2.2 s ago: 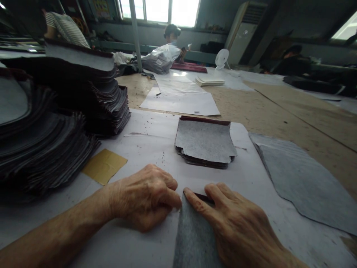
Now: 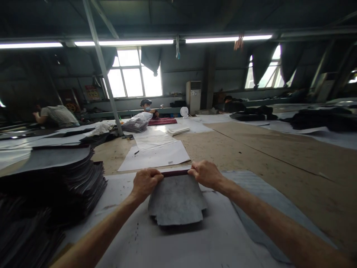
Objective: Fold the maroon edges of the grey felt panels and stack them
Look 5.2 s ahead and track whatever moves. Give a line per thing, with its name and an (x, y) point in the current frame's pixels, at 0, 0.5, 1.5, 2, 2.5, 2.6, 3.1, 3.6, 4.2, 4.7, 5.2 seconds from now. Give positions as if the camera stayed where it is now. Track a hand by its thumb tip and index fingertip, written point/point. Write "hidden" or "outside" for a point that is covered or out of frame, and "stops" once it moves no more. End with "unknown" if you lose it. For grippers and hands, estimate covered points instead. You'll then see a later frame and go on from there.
grey felt panel with maroon backing: (267, 206) (267, 206) (260, 205) (315, 218) outside outside outside outside outside outside outside
left hand: (161, 174)/(162, 176) (185, 190)/(183, 173) (249, 247)/(249, 231) (250, 223)/(246, 210) (246, 219)/(241, 201) (233, 210)/(234, 213) outside outside/(194, 266) outside outside outside
right hand: (188, 170)/(192, 171) (191, 172)/(194, 170) (254, 213)/(260, 221) unknown

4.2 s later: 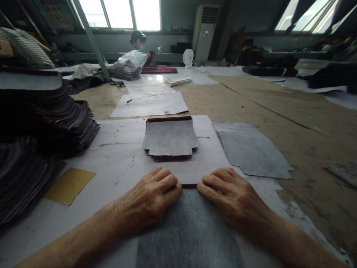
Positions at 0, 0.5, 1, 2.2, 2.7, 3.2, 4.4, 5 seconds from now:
grey felt panel with maroon backing: (189, 232) (189, 231) (190, 223) (182, 232) (185, 234) (178, 239) (170, 227) (167, 224)
left hand: (173, 192)/(184, 193) (174, 193)/(185, 194) (173, 191)/(188, 190) (172, 192)/(183, 195) (168, 190)/(177, 194) (166, 192)/(179, 193) (142, 188)/(154, 193) (131, 209)/(132, 217)
right hand: (210, 190)/(197, 189) (213, 189)/(205, 190) (219, 188)/(214, 183) (201, 196)/(189, 192) (212, 192)/(206, 186) (195, 193)/(181, 189) (174, 194)/(162, 189) (174, 192)/(152, 184)

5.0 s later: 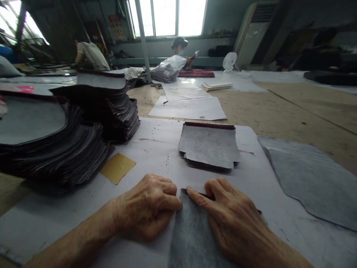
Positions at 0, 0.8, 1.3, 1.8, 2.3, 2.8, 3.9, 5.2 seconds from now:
grey felt panel with maroon backing: (205, 240) (208, 240) (202, 231) (198, 203) (223, 184) (206, 148) (210, 148) (207, 146)
left hand: (167, 208)/(167, 216) (169, 207)/(173, 215) (191, 191)/(195, 196) (185, 182)/(185, 188) (194, 143)/(188, 150) (197, 123)/(196, 124) (221, 151)/(219, 143) (299, 183)/(291, 181)
right hand: (210, 206)/(187, 190) (215, 198)/(206, 190) (217, 201)/(217, 205) (227, 196)/(223, 205) (283, 149)/(294, 165) (231, 124)/(235, 127) (305, 192)/(313, 194) unknown

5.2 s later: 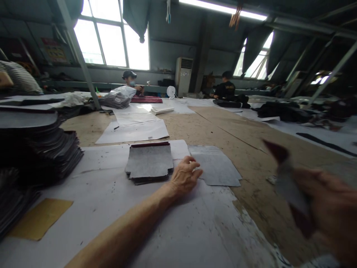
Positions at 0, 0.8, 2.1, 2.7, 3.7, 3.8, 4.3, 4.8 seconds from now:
grey felt panel with maroon backing: (290, 188) (155, 246) (155, 241) (157, 236) (167, 232) (167, 232) (165, 234) (165, 235)
left hand: (200, 170)/(200, 170) (144, 206)/(156, 199) (145, 206)/(156, 208) (142, 198)/(153, 188) (170, 203)/(185, 204) (171, 203)/(185, 204) (167, 210)/(187, 203) (169, 213)/(186, 204)
right hand: (273, 179)/(270, 184) (173, 203)/(166, 195) (172, 202)/(169, 201) (179, 202)/(172, 204) (196, 209)/(185, 202) (197, 209)/(185, 202) (196, 205)/(188, 201) (201, 207)/(186, 201)

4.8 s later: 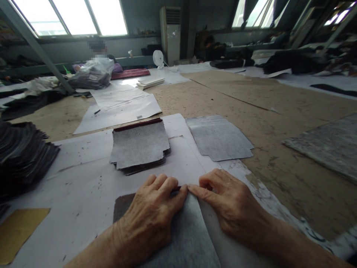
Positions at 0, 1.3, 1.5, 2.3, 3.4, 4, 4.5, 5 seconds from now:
grey felt panel with maroon backing: (167, 237) (146, 242) (145, 240) (137, 233) (130, 231) (131, 235) (140, 221) (137, 206)
left hand: (171, 204)/(190, 190) (121, 198)/(140, 196) (123, 198)/(141, 196) (111, 200)/(128, 193) (102, 212)/(107, 219) (109, 197)/(117, 191) (115, 185)/(114, 198) (105, 180)/(109, 176)
right hand: (210, 193)/(190, 187) (171, 198)/(154, 191) (165, 201)/(153, 197) (151, 198)/(129, 189) (136, 195)/(118, 191) (140, 191)/(138, 192) (156, 171)/(161, 173) (155, 174)/(158, 169)

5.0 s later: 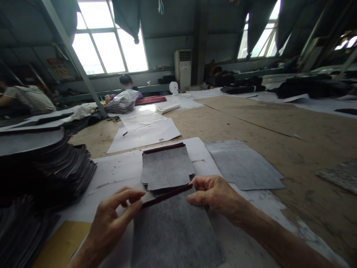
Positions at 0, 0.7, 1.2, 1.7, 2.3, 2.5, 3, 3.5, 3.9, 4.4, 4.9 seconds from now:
grey felt panel with maroon backing: (173, 232) (164, 265) outside outside outside outside (162, 267) (163, 267) outside (163, 246) (175, 187)
left hand: (143, 202)/(144, 198) (154, 226)/(164, 218) (152, 234)/(159, 225) (156, 232)/(162, 224) (157, 226)/(164, 225) (156, 227)/(164, 226) (151, 226)/(159, 222) (152, 239)/(160, 228) (155, 226)/(163, 222) (153, 217)/(161, 220) (144, 165)/(137, 175)
right hand: (188, 200)/(189, 196) (181, 216)/(175, 225) (183, 216)/(175, 225) (176, 237)/(170, 235) (180, 225)/(166, 229) (179, 222)/(167, 220) (177, 229)/(170, 221) (183, 218)/(175, 227) (178, 219)/(174, 228) (179, 219)/(174, 218) (185, 146)/(187, 153)

